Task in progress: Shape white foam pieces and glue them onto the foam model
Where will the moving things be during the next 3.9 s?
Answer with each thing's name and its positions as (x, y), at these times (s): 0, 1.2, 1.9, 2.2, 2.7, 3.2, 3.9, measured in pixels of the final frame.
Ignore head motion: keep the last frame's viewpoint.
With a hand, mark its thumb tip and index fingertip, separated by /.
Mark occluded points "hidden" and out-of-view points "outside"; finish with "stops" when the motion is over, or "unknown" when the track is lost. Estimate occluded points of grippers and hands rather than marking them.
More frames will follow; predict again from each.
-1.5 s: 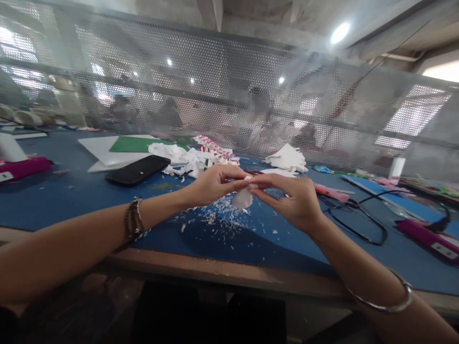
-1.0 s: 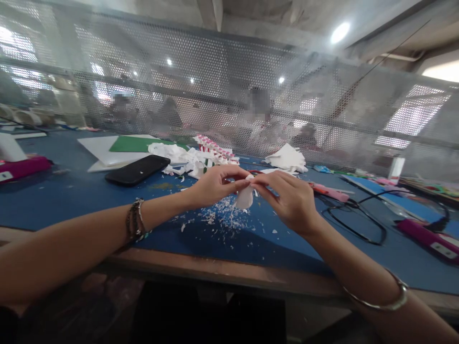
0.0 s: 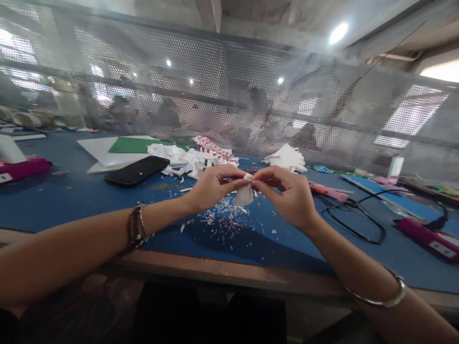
right hand: (254, 183)/(253, 183) (255, 182)/(253, 180) (250, 184)/(251, 185) (254, 181)/(254, 184) (250, 188)/(249, 188) (251, 188)/(247, 191) (251, 185)/(249, 186)

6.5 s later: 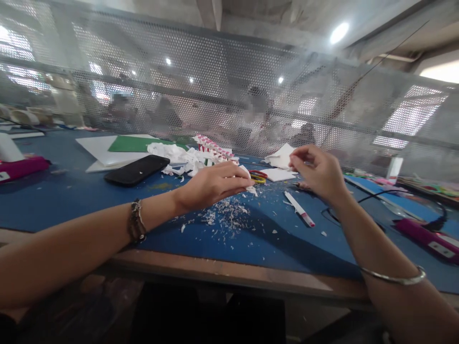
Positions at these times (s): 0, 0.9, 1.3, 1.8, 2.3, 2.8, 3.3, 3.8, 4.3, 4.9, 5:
small white foam piece: (247, 180) (240, 170) (239, 170) (241, 176) (234, 182) (238, 191) (239, 192) (241, 190) (244, 187) stops
pink hot glue gun: hidden (319, 176) (297, 152) (288, 154) stops
left hand: (245, 190)/(253, 188) (243, 183)/(242, 179) (241, 179)/(236, 178) (242, 184)/(239, 184) (243, 183)/(240, 182) (242, 179)/(239, 178) (243, 179)/(240, 177) stops
right hand: (290, 162)/(290, 163) (314, 179)/(330, 188) (299, 170)/(306, 158) (293, 173)/(299, 157) (292, 175)/(297, 158) (294, 173)/(299, 154) stops

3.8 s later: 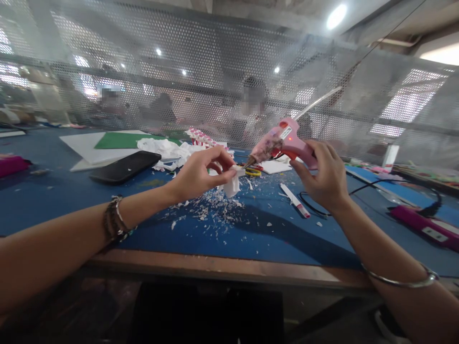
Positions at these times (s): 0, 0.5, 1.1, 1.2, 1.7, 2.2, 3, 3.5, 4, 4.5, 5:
small white foam piece: (232, 183) (235, 180) (234, 180) (234, 180) (234, 180) (232, 186) (238, 198) (239, 199) (237, 198) (235, 193) (233, 186)
pink hot glue gun: (282, 142) (283, 140) (281, 143) (281, 143) (281, 143) (297, 181) (293, 181) stops
white marker with pink cap: (295, 200) (295, 200) (295, 200) (295, 200) (295, 200) (295, 200) (285, 198) (297, 198) (304, 187) (304, 153) (284, 159)
left hand: (234, 173)/(232, 169) (235, 173)/(233, 170) (235, 173)/(233, 170) (235, 173)/(233, 170) (235, 171)/(233, 167) (236, 172)/(231, 171) (244, 185)/(238, 185) (244, 185)/(238, 185) (243, 183)/(237, 183) (240, 179)/(234, 180) (237, 172)/(231, 172)
right hand: (289, 162)/(293, 144) (291, 161)/(295, 146) (289, 162)/(294, 145) (289, 162)/(293, 144) (289, 162)/(293, 146) (292, 175)/(308, 186) (277, 197)/(295, 207) (293, 202)/(309, 210) (306, 188)/(325, 198) (306, 148)/(319, 151) (294, 155)/(302, 167)

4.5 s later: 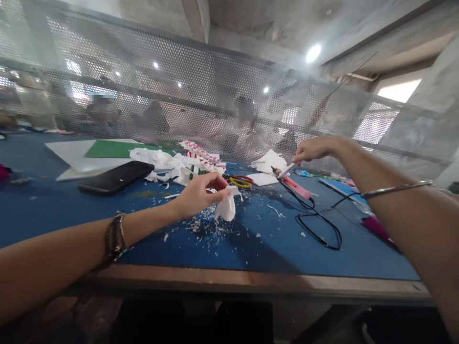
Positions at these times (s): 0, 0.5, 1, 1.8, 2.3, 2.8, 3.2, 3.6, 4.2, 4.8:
small white foam piece: (227, 204) (225, 199) (229, 194) (234, 202) (234, 200) (236, 202) (236, 205) (232, 215) (231, 212) (235, 215)
white marker with pink cap: (288, 169) (270, 174) (257, 215) stops
left hand: (232, 192)/(225, 193) (229, 185)/(223, 185) (231, 184)/(227, 183) (236, 195)/(235, 195) (235, 195)/(239, 194) (237, 198)/(244, 199) (242, 201)/(246, 198) (239, 207)/(241, 191) (248, 203)/(248, 204) (242, 215)/(233, 227)
right hand: (289, 164)/(300, 167) (279, 170)/(286, 180) (247, 191)/(253, 188) (241, 192)/(239, 196) (242, 192)/(243, 196) (240, 199)/(247, 199) (243, 201)/(249, 202) (243, 208)/(247, 203) (244, 202)/(239, 199) (238, 219)/(231, 209)

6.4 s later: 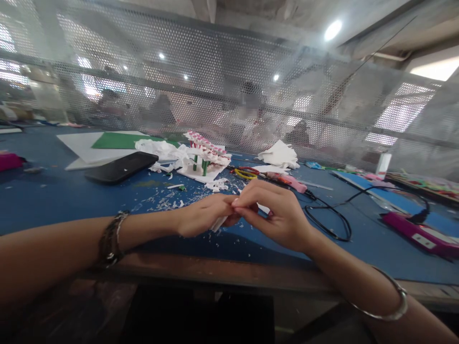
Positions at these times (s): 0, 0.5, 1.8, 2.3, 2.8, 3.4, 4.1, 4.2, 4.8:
small white foam piece: (222, 218) (239, 208) (232, 198) (234, 188) (234, 198) stops
white marker with pink cap: (263, 208) hidden (266, 206) (309, 169) (305, 195) (298, 166) (287, 174) (291, 172) (294, 170)
left hand: (238, 210)/(229, 221) (237, 212)/(226, 225) (242, 189)/(245, 202) (240, 203)/(235, 201) (243, 202)/(235, 218) (244, 202)/(233, 216) (245, 204)/(233, 223) (245, 203)/(233, 223) (245, 202)/(233, 219)
right hand: (239, 209)/(236, 214) (233, 212)/(246, 217) (268, 207)/(272, 209) (275, 179)/(281, 178) (290, 181)/(272, 184) (290, 168)/(288, 158) (275, 179)/(276, 181) (276, 179)/(276, 181) (280, 178)/(279, 182)

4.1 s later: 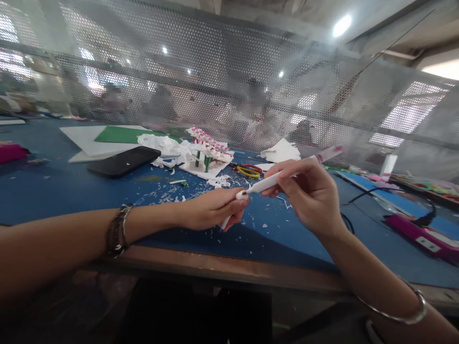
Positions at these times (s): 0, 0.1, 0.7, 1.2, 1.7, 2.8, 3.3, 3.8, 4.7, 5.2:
small white foam piece: (239, 198) (238, 197) (239, 196) (239, 192) (234, 201) (235, 195) (236, 191) (232, 187) (234, 191) (236, 191)
white marker with pink cap: (294, 172) (298, 170) (302, 169) (305, 171) (304, 172) (302, 170) (306, 167) (295, 167) (312, 164) (306, 166)
left hand: (248, 201)/(236, 220) (249, 201)/(236, 220) (248, 200)/(236, 217) (247, 198)/(237, 210) (248, 197)/(233, 221) (248, 195)/(234, 216) (248, 198)/(237, 205) (252, 204)/(232, 198) (250, 205)/(234, 205) (250, 200)/(229, 208)
right hand: (281, 177)/(282, 179) (281, 177)/(282, 179) (286, 176)/(285, 181) (287, 179)/(284, 182) (285, 182)/(281, 184) (284, 178)/(281, 180) (276, 187)/(276, 165) (253, 194)/(262, 158) (286, 173)/(291, 172) (282, 179)/(284, 181)

